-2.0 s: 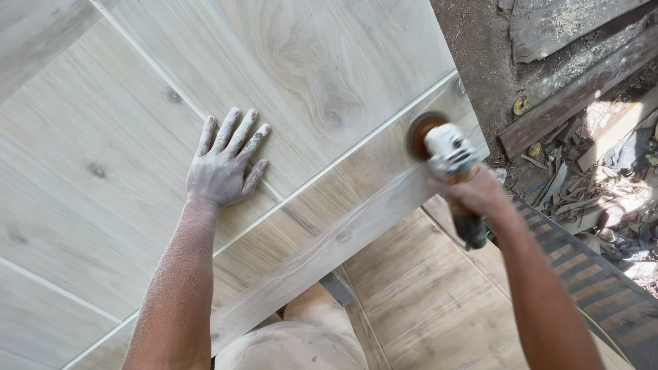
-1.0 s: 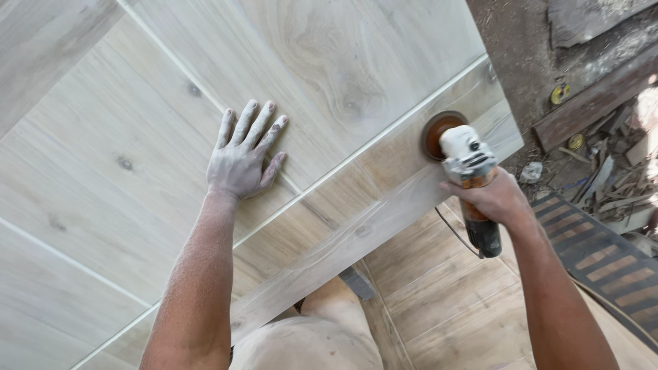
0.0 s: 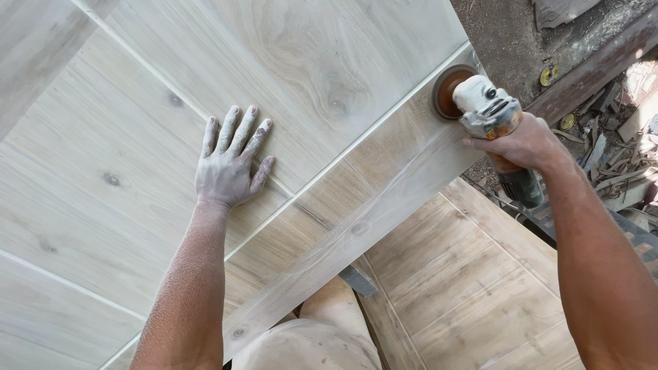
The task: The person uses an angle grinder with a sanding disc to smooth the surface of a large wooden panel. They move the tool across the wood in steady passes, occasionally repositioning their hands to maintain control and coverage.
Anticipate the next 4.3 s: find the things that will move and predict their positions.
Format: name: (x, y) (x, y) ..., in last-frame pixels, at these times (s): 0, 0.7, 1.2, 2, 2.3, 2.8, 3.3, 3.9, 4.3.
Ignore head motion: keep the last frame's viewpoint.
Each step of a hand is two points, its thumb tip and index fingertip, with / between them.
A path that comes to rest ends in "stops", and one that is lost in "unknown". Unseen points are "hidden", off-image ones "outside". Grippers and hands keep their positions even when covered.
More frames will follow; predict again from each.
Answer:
orange angle grinder with sanding disc: (496, 125) (356, 244) (448, 159) (338, 267) (358, 251) (503, 122) (347, 249) (407, 182) (512, 103)
left hand: (275, 156)/(269, 120) (270, 153)/(259, 118) (272, 153)/(262, 116) (270, 150)/(259, 113) (269, 147)/(257, 112) (271, 147)/(259, 110) (264, 147)/(251, 108) (268, 141)/(256, 103) (273, 138)/(261, 101)
right hand: (468, 147)/(490, 132) (346, 255)/(373, 248) (425, 171)/(453, 169) (330, 284)/(358, 262) (348, 270)/(383, 256) (474, 138)/(498, 122) (339, 266)/(368, 251) (392, 199)/(416, 170) (483, 122)/(505, 102)

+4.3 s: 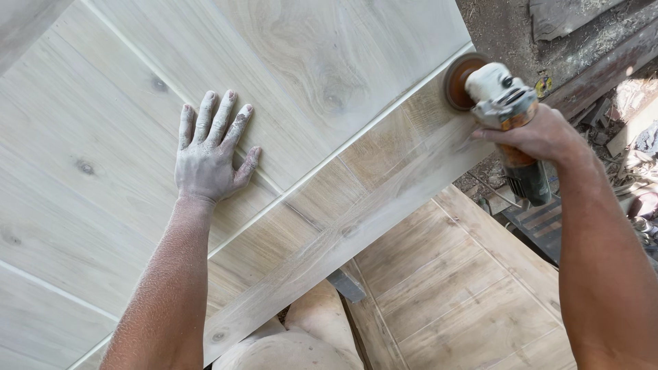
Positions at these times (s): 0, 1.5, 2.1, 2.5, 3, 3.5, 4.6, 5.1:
orange angle grinder with sanding disc: (509, 118) (312, 270) (498, 138) (294, 300) (448, 150) (471, 178) (95, 369) (330, 217)
left hand: (261, 146)/(249, 107) (257, 146)/(248, 106) (254, 142)/(243, 103) (256, 149)/(245, 108) (243, 161)/(221, 117) (387, 179)/(387, 142) outside (238, 261)/(238, 225)
right hand: (479, 137)/(502, 116) (307, 282)/(332, 256) (465, 141)/(474, 130) (298, 316)/(320, 283) (419, 167)/(445, 152) (446, 175)/(457, 160) outside/(119, 360) (303, 232)/(333, 218)

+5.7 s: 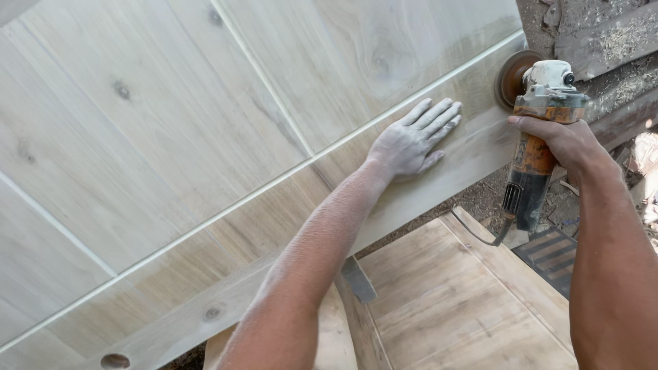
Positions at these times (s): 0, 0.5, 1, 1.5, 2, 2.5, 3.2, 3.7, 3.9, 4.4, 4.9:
orange angle grinder with sanding disc: (541, 123) (325, 248) (122, 340) (184, 328) (458, 189) (417, 226) (458, 193) (457, 183) (449, 191) (552, 169) (449, 216)
left hand: (448, 150)/(458, 110) (216, 309)/(213, 283) (99, 359)/(124, 337) (170, 331)/(185, 314) (455, 196)/(427, 207) (417, 224)/(395, 232) (464, 196)/(433, 208) (456, 196)/(424, 204) (454, 205)/(427, 210) (572, 176)/(516, 203) (451, 223)/(437, 220)
right hand: (512, 124)/(523, 121) (300, 266)/(328, 252) (102, 365)/(140, 354) (167, 344)/(200, 299) (438, 203)/(454, 195) (397, 239)/(425, 221) (439, 211)/(464, 196) (426, 202)/(451, 196) (427, 205)/(450, 201) (523, 169)/(523, 177) (430, 230)/(464, 213)

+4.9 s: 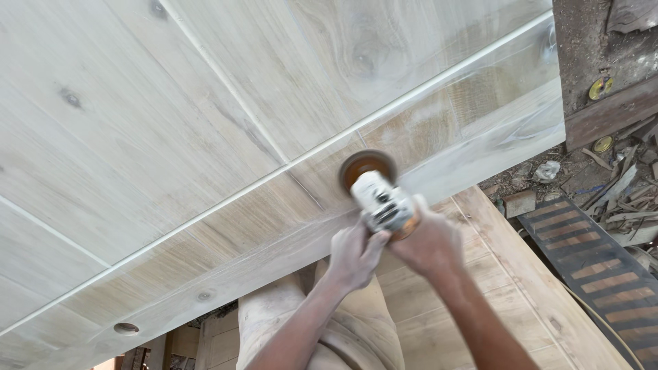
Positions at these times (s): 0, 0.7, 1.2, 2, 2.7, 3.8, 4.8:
orange angle grinder with sanding disc: (392, 217) (494, 121) (386, 179) (452, 160) (408, 179) (115, 331) (369, 235)
left hand: (388, 228)/(382, 219) (388, 143)/(389, 96) (260, 228)/(254, 189) (324, 210)/(327, 171) (254, 249)/(261, 228) (44, 354)/(2, 349) (290, 260)/(286, 228)
right hand: (373, 230)/(408, 212) (465, 130)/(480, 122) (357, 195)/(385, 189) (426, 171)/(446, 164) (380, 192)/(405, 185) (112, 352)/(141, 322) (339, 249)/(364, 235)

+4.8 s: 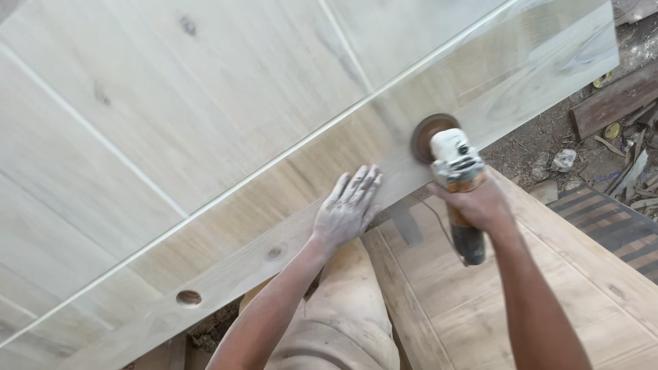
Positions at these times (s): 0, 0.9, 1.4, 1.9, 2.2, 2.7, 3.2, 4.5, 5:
orange angle grinder with sanding disc: (460, 178) (91, 319) (142, 286) (269, 208) (375, 158) (324, 228) (101, 319) (130, 314) (77, 361)
left hand: (380, 203)/(377, 170) (80, 341)/(93, 323) (122, 305)/(154, 293) (243, 228)/(263, 224) (302, 212)/(297, 192) (33, 320)/(6, 332) (82, 345)/(114, 321) (106, 333)/(146, 310) outside/(95, 352)
right hand: (431, 191)/(449, 183) (77, 336)/(110, 311) (132, 304)/(159, 279) (264, 222)/(286, 198) (356, 178)/(376, 163) (298, 226)/(317, 207) (92, 334)/(118, 315) (114, 323)/(143, 307) outside/(93, 356)

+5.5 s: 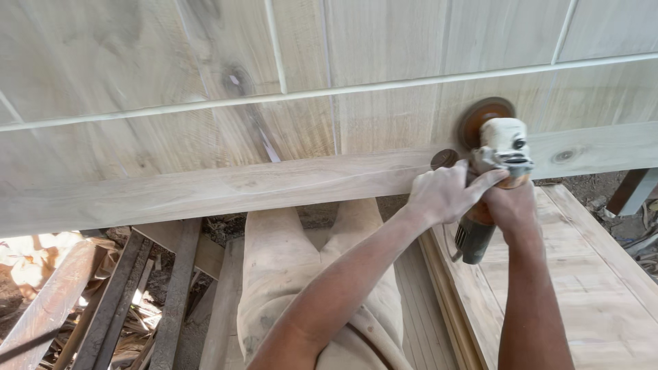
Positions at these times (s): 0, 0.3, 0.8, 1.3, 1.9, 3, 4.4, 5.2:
orange angle grinder with sanding disc: (498, 171) (400, 172) (102, 182) (61, 197) (281, 191) outside (138, 180) outside
left hand: (499, 179)/(459, 179) (397, 183)/(375, 189) (86, 195)/(134, 203) (31, 212)/(89, 197) (264, 208)/(268, 228) outside outside outside
right hand: (470, 174)/(476, 165) (381, 184)/(399, 178) (82, 204)/(121, 173) (49, 217)/(90, 192) (275, 200)/(296, 194) outside (114, 196)/(151, 183) outside

